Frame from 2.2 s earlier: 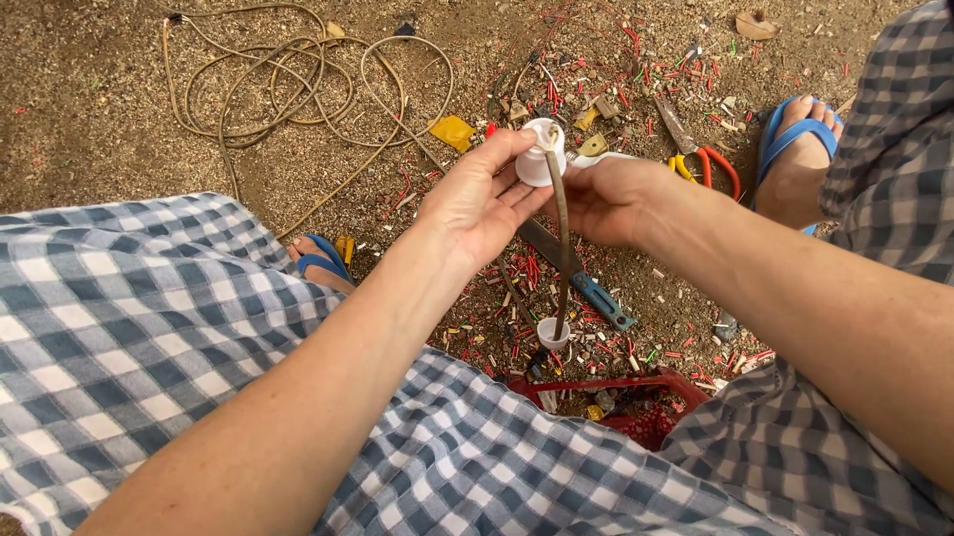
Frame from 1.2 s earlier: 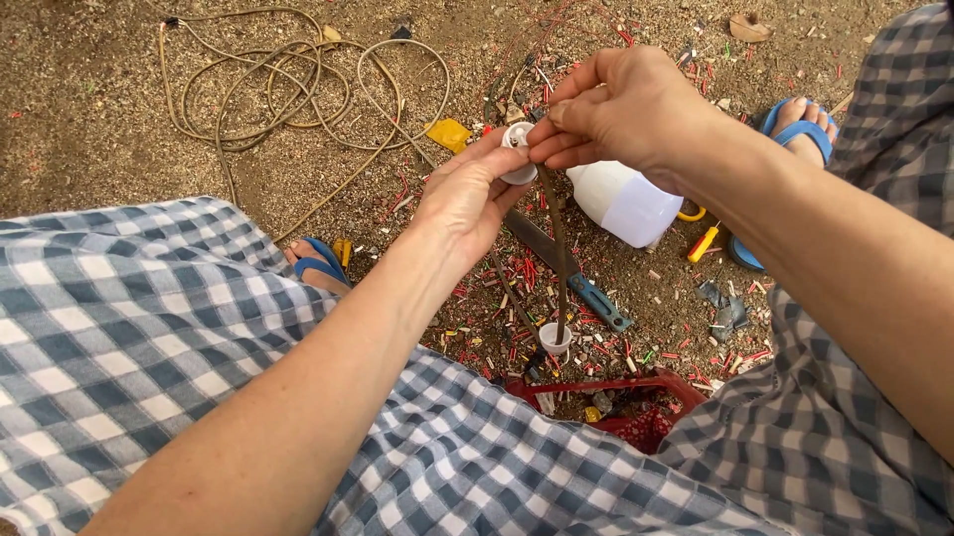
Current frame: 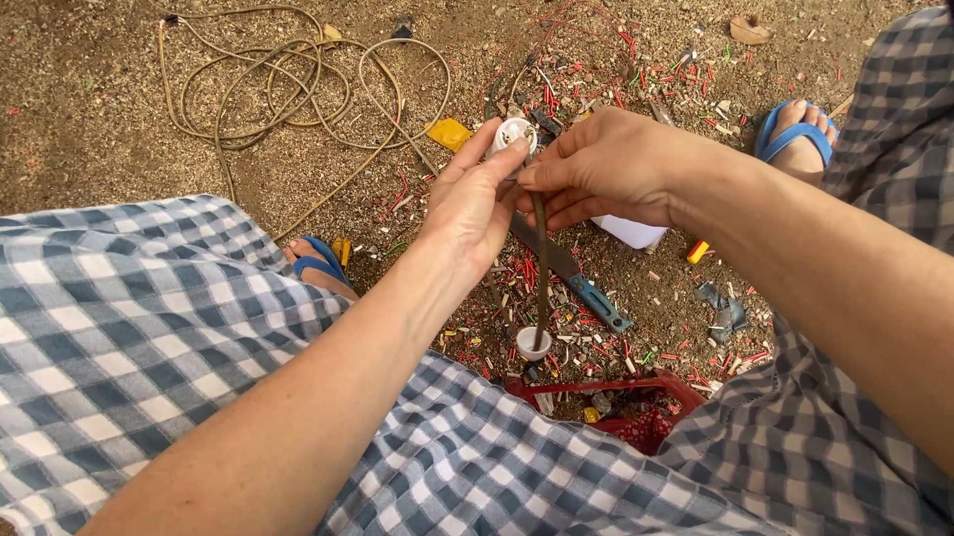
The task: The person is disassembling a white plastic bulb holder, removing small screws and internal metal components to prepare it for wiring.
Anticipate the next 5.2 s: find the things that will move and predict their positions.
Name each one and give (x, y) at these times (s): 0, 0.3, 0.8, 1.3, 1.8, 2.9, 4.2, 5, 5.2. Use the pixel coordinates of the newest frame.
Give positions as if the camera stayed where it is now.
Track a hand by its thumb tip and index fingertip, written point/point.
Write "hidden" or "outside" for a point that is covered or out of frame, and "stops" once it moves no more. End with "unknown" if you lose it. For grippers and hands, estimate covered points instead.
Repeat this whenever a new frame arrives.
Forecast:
white plastic bulb holder body: (514, 143) (515, 145) (510, 154) (508, 164) (508, 166) (507, 165) (513, 181) (521, 190) (525, 193)
long brownish electrical cable: (541, 235) (537, 237) (541, 230) (542, 236) (544, 237) (542, 238) (551, 256) (556, 262) (561, 265)
left hand: (521, 139)/(496, 113) (525, 144)/(499, 119) (531, 170)/(505, 130) (531, 184)/(508, 140) (534, 176)/(506, 140) (538, 173)/(506, 138) (543, 188)/(516, 155) (548, 202)/(531, 165) (555, 208)/(538, 172)
right hand: (523, 181)/(528, 190) (523, 186)/(528, 191) (539, 145)/(539, 142) (533, 160)/(535, 156) (534, 158)/(538, 155) (541, 156)/(541, 159) (535, 152)/(550, 175) (541, 156)/(559, 181) (545, 153)/(561, 186)

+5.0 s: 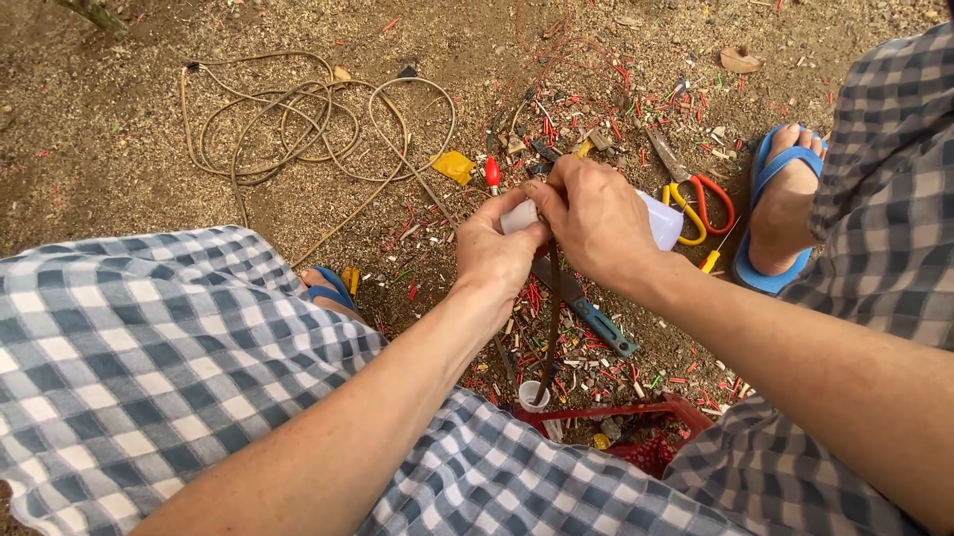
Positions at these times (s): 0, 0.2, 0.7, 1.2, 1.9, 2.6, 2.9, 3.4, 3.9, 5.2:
right hand: (537, 185)/(555, 208) (540, 182)/(557, 212) (551, 171)/(562, 216) (547, 204)/(548, 204) (545, 203)/(550, 205) (541, 205)/(545, 201) (539, 204)/(546, 203) (549, 200)/(552, 211) (546, 206)/(550, 211) (551, 209)/(550, 218)

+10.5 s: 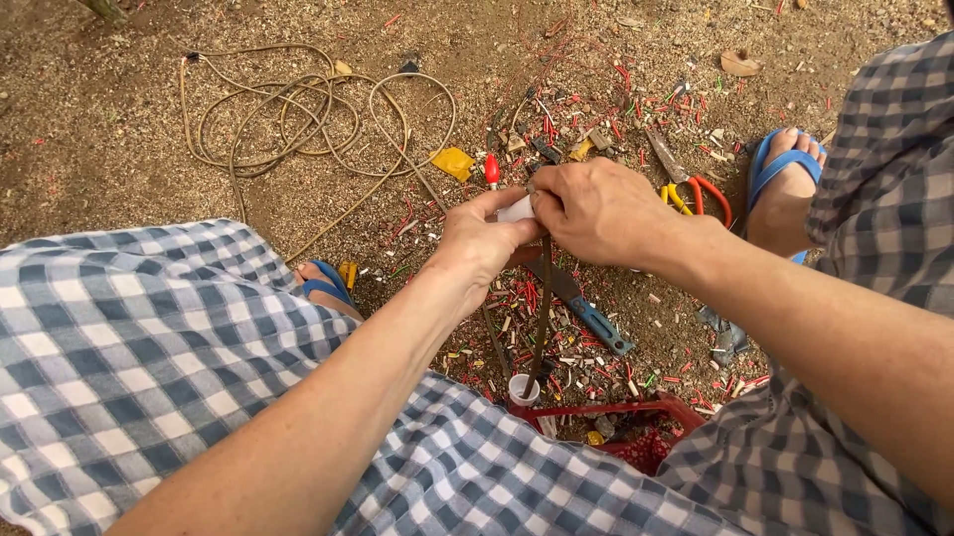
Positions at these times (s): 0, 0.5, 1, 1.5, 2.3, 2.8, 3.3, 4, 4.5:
white plastic bulb holder body: (516, 210) (515, 217) (504, 190) (502, 182) (498, 170) (501, 178) (482, 157) (490, 149) (497, 163)
long brownish electrical cable: (547, 280) (547, 286) (529, 273) (594, 288) (609, 294) (611, 297) (555, 256) (565, 257) (564, 255)
left hand: (538, 227)/(515, 192) (548, 230)/(523, 195) (515, 205)/(490, 180) (511, 176)/(487, 160) (492, 172)/(484, 138) (516, 192)/(509, 144) (488, 160)/(475, 139) (501, 152)/(494, 136) (498, 160)/(499, 153)
right hand: (544, 190)/(541, 204) (549, 207)/(535, 228) (527, 192)/(512, 243) (531, 210)/(515, 241) (534, 216)/(518, 246) (534, 228)/(523, 256) (526, 203)/(514, 235) (528, 179)/(532, 174) (525, 189)/(527, 202)

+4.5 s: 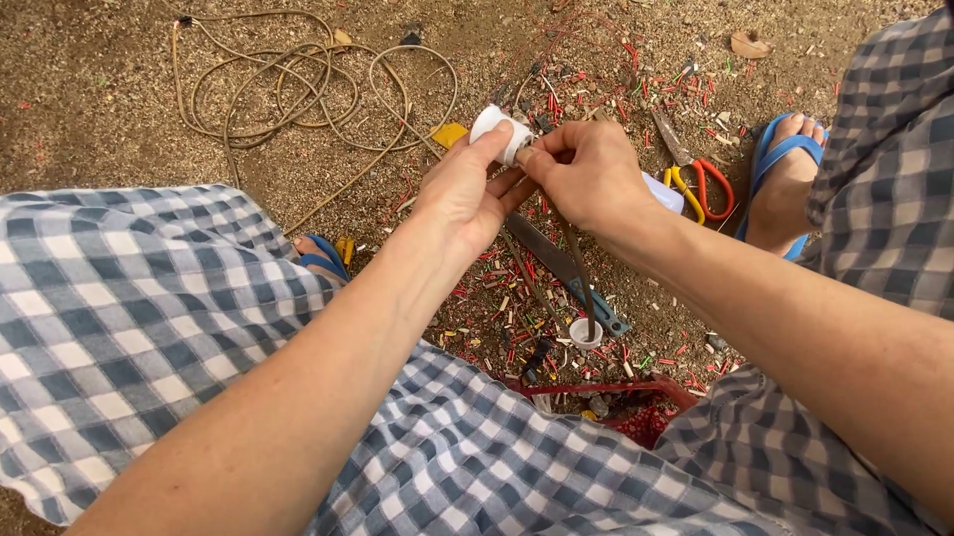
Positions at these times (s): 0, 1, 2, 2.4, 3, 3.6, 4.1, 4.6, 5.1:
white plastic bulb holder body: (501, 132) (507, 132) (508, 142) (508, 146) (509, 148) (506, 148) (510, 150) (507, 153) (455, 112)
long brownish electrical cable: (566, 229) (564, 224) (567, 231) (568, 232) (568, 234) (567, 234) (567, 236) (568, 236) (520, 187)
left hand: (502, 128)/(503, 123) (515, 122)/(491, 117) (514, 132)/(496, 128) (511, 136)/(490, 132) (513, 138)/(490, 134) (507, 141)/(486, 140) (515, 140)/(492, 139) (509, 147)/(491, 144) (444, 104)/(440, 108)
right hand: (529, 160)/(530, 174) (546, 153)/(545, 165) (552, 158)/(549, 168) (542, 159)/(544, 175) (547, 165)/(548, 167) (538, 166)/(548, 173) (548, 169)/(550, 175) (543, 170)/(548, 172) (552, 129)/(530, 183)

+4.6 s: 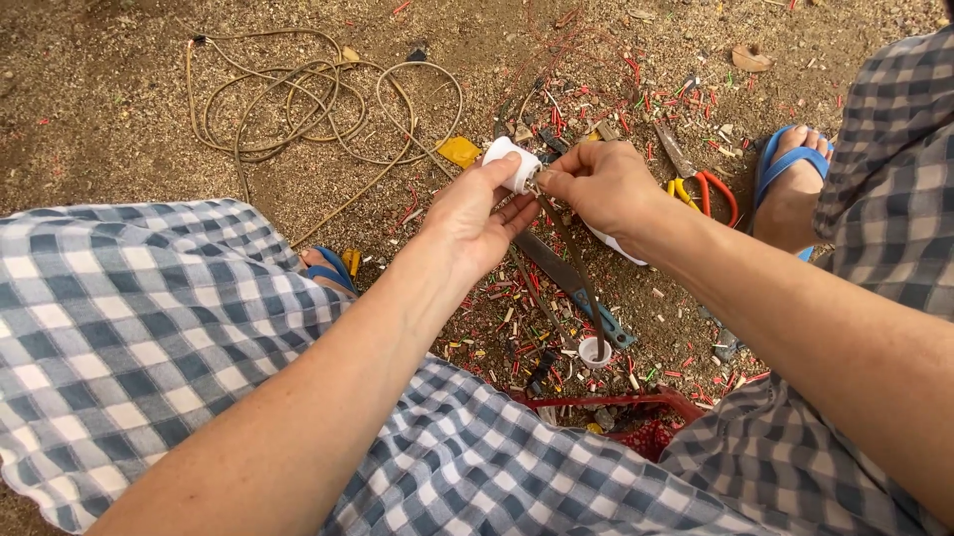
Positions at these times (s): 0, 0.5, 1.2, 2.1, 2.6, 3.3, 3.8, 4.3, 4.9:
white plastic bulb holder body: (511, 164) (460, 124) (438, 72) (496, 121) (489, 125) (491, 126) (482, 147) stops
white plastic holder cap: (595, 351) (595, 351) (554, 300) (539, 161) (522, 162) (530, 154) (523, 165) (518, 177) (518, 180)
long brownish electrical cable: (571, 246) (524, 197) (509, 166) (565, 250) (562, 251) (592, 274) (596, 269) (593, 276) (586, 272)
left hand: (513, 158)/(496, 155) (450, 116)/(445, 120) (431, 69)/(429, 61) (498, 129)/(497, 109) (493, 134)/(489, 106) (499, 136)/(494, 112) (497, 136)/(488, 139) (497, 143)/(495, 131) (501, 140)/(495, 132)
right hand: (546, 180)/(551, 182) (556, 141)/(534, 193) (558, 325)/(557, 318) (527, 172)/(524, 191) (520, 172)/(511, 160) (526, 171)/(518, 163) (508, 179)/(523, 167) (516, 175)/(515, 179) (526, 162)/(510, 193)

